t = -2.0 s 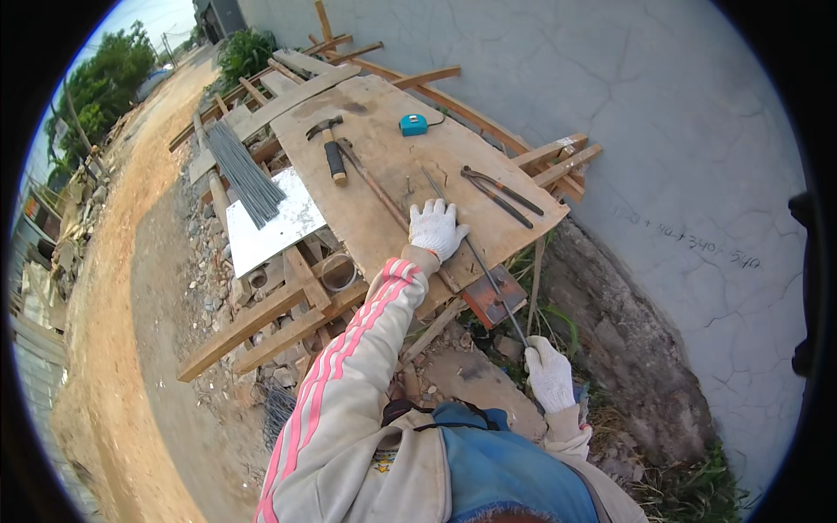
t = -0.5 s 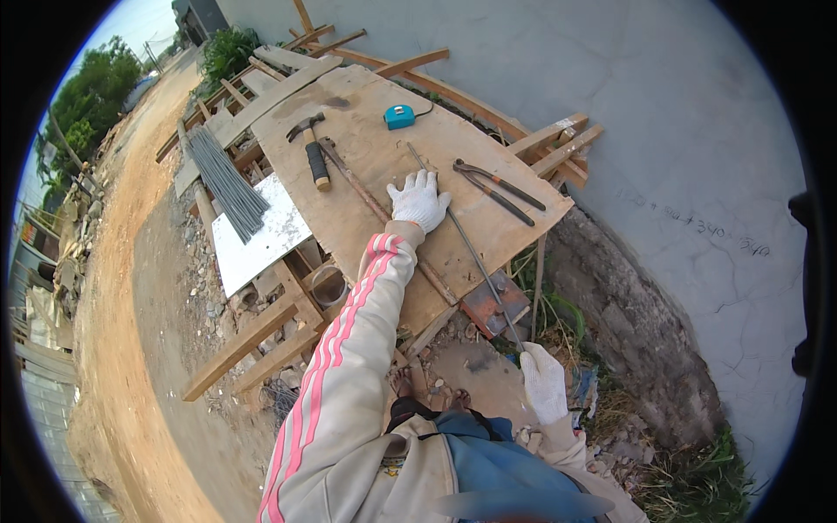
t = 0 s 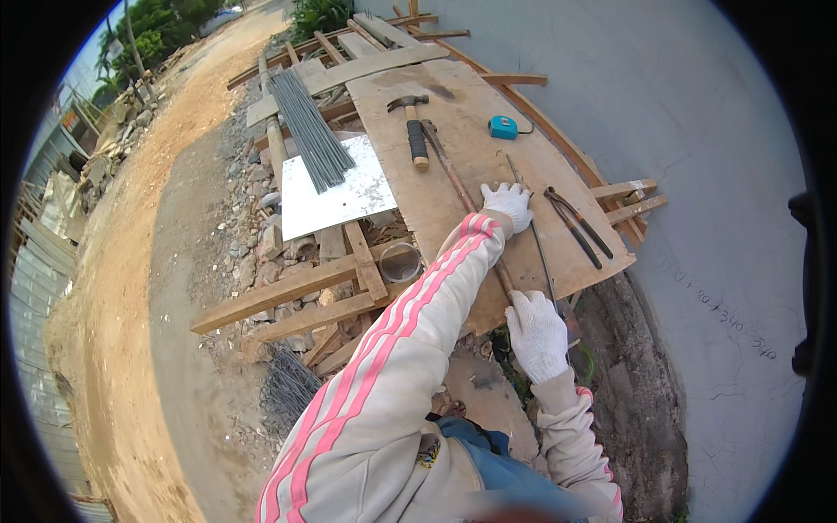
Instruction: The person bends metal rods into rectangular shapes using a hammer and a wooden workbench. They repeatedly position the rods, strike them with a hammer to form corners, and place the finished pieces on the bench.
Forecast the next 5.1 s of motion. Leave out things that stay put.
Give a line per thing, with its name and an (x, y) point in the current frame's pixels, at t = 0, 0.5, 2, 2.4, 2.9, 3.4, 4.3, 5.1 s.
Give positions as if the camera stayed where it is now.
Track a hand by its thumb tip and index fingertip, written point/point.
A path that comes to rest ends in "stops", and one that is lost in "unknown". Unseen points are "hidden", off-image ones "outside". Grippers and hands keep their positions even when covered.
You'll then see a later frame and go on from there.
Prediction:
thin grey steel rod: (547, 275) (558, 279) (546, 323) (548, 327) (544, 321) (543, 321) (548, 311) (559, 319)
rusty rebar bending bar: (468, 204) (475, 202) (648, 396) (603, 391) (612, 374) (612, 376) (615, 376) (627, 368)
left hand: (531, 214)/(525, 193) (531, 208)/(530, 199) (537, 214)/(518, 183) (538, 212)/(517, 182) (534, 212)/(517, 182) (535, 212)/(515, 182) (540, 212)/(517, 183) (570, 503)/(556, 518)
right hand: (511, 312)/(516, 296) (502, 289)/(515, 277) (624, 474)/(628, 489) (626, 437)/(639, 442) (642, 396)/(653, 394) stops

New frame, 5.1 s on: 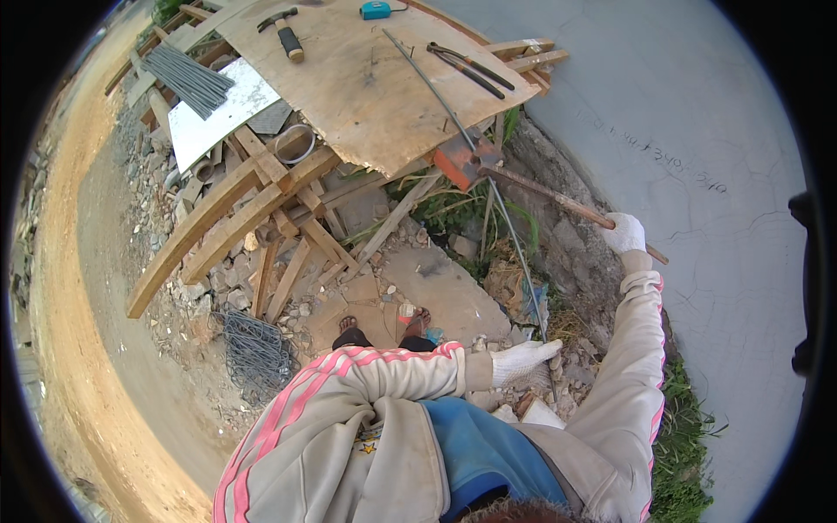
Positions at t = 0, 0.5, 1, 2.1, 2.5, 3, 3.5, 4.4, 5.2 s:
thin grey steel rod: (476, 154) (475, 160) (462, 163) (474, 165) (460, 160) (442, 161) (446, 158) outside outside
rusty rebar bending bar: (569, 203) (557, 232) (542, 271) (528, 281) (498, 286) (466, 298) (420, 291) (618, 274) (623, 140)
left hand: (564, 345)/(556, 369) (458, 354)/(457, 373) (365, 332)/(372, 334) (356, 321)/(368, 318) (315, 263)/(330, 258) (302, 218)/(312, 207) (288, 168)/(303, 159) (227, 207)/(236, 197) (143, 232)/(157, 236)
right hand: (598, 226)/(605, 227) (580, 289)/(588, 288) (549, 329)/(563, 337) (535, 366)/(542, 378) (483, 386)/(492, 402) (440, 386)/(447, 404) (376, 375)/(384, 391) (416, 353)/(420, 371) (489, 250)/(496, 245)

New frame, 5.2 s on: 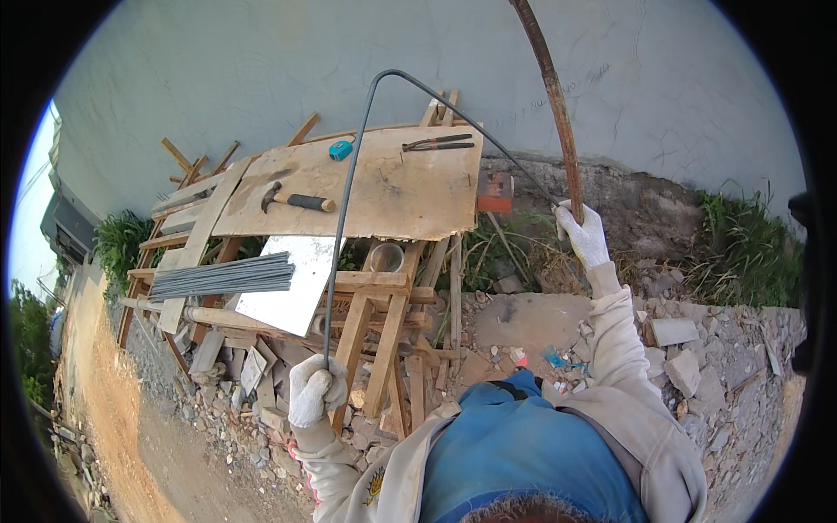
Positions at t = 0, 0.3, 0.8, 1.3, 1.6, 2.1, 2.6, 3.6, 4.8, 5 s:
thin grey steel rod: (392, 72) (465, 153) (486, 170) (488, 178) (488, 177) (481, 180) (475, 187) (473, 188) (476, 186) (479, 184)
rusty rebar bending bar: (558, 105) (578, 145) (559, 151) (560, 169) (561, 174) (556, 167) (550, 174) (546, 186) (546, 186) (556, 193)
left hand: (329, 371)/(340, 373) (403, 325)/(402, 316) (460, 317)/(453, 304) (446, 317)/(437, 308) (425, 309)/(418, 295) (437, 310)/(425, 297) (464, 196)/(458, 194) stops
right hand: (559, 211)/(557, 209) (609, 231)/(619, 232) (612, 208)/(621, 207) (609, 224)/(614, 224) (611, 229)/(618, 230) (610, 220)/(618, 222) (601, 221)/(605, 222) (593, 169)/(598, 163) (593, 169)/(596, 165) (608, 189)/(611, 186)

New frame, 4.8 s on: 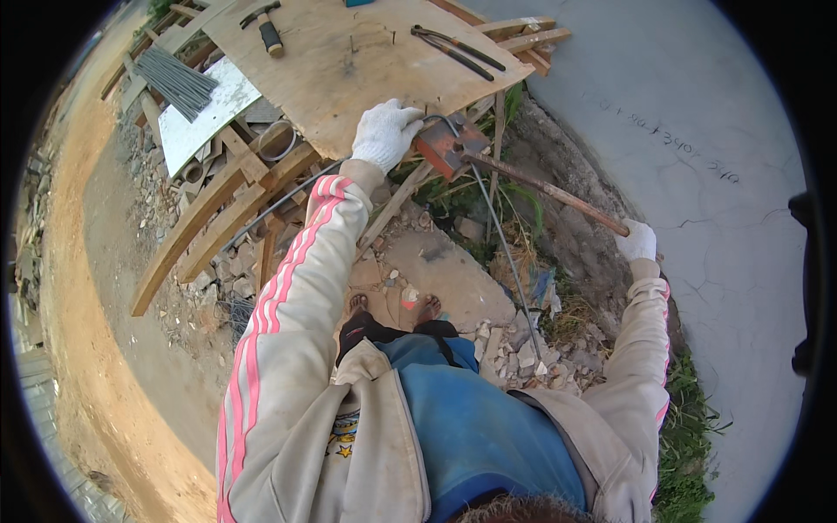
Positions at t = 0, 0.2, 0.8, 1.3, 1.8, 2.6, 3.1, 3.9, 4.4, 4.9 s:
thin grey steel rod: (449, 124) (454, 125) (467, 128) (458, 129) (449, 128) (440, 125) (443, 125) (452, 84) outside (399, 45)
rusty rebar bending bar: (552, 191) (553, 209) (541, 251) (529, 257) (530, 263) (487, 278) (481, 296) (493, 237) (516, 206) (546, 133)
left hand: (420, 124)/(419, 117) (423, 125)/(422, 119) (438, 126)/(438, 118) (419, 137)/(422, 121) (386, 297)/(399, 303) (334, 240)/(340, 248) (332, 234)/(340, 244) (362, 208)/(362, 217) (340, 154)/(356, 164) (424, 178)/(426, 191)
right hand: (614, 230)/(622, 231) (605, 265)/(612, 266) (549, 351)/(558, 358) (539, 345)/(553, 360) (538, 346)/(553, 363) (462, 370)/(479, 394) (450, 370)/(464, 395) (385, 295)/(390, 295) (387, 264)/(399, 257) (509, 236)/(512, 237)

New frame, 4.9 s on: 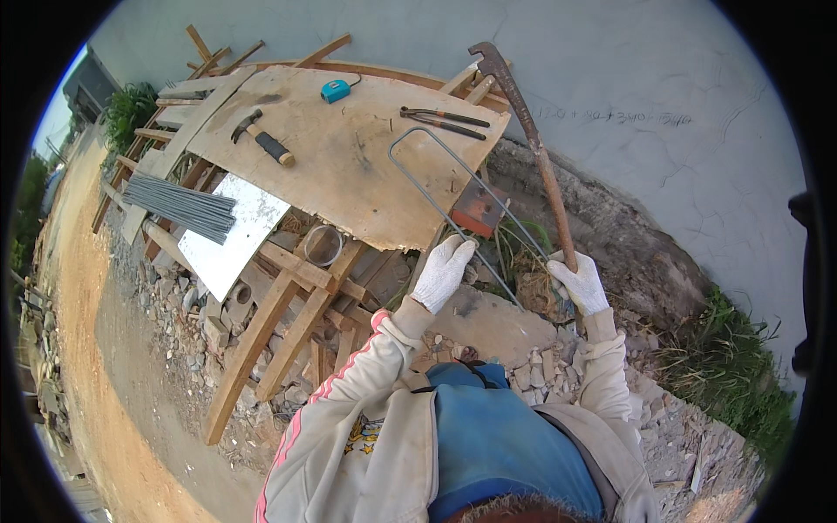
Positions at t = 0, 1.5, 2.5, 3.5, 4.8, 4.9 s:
thin grey steel rod: (407, 132) (371, 137) stops
rusty rebar bending bar: (545, 170) (539, 175) (565, 221) (561, 219) (563, 265) (561, 273)
left hand: (471, 243)/(473, 253) (431, 163)/(396, 141) (435, 168)/(395, 141) (437, 169)/(395, 139) (442, 165)/(400, 137) (443, 164)/(400, 136)
right hand: (549, 264)/(550, 264) (571, 241)/(580, 247) (624, 214)/(631, 211) (610, 213)/(615, 209) (619, 315)/(627, 319) (615, 331)/(623, 335)

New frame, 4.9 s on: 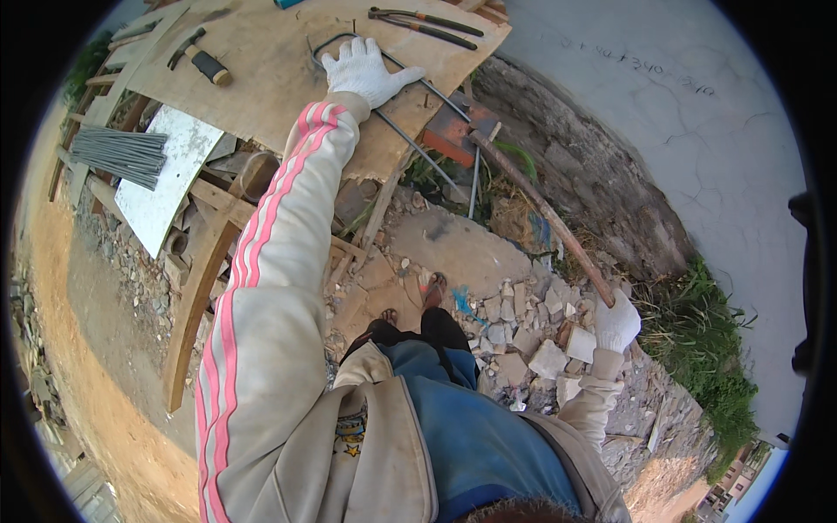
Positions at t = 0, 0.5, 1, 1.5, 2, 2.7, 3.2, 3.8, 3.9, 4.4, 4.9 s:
rusty rebar bending bar: (549, 214) (558, 207) (558, 210) (555, 220) (554, 232) (533, 233) (522, 230) (513, 253) (514, 255) (498, 255) (503, 255)
left hand: (418, 74)/(367, 40) (423, 73)/(370, 39) (422, 74)/(370, 41) (423, 74)/(372, 40) (427, 72)/(375, 37) (426, 72)/(373, 38) (422, 73)/(373, 39) (434, 74)/(383, 38) (435, 74)/(385, 38) (433, 75)/(383, 38) (416, 57)/(392, 39)
right hand: (603, 292)/(611, 299) (602, 285)/(617, 293) (600, 283)/(615, 292) (591, 297)/(607, 308) (578, 321)/(595, 334) (549, 325)/(558, 336) (543, 334)/(553, 338) (501, 354)/(511, 368) (498, 356)/(507, 371) (476, 359)/(483, 380) (492, 356)/(502, 371)

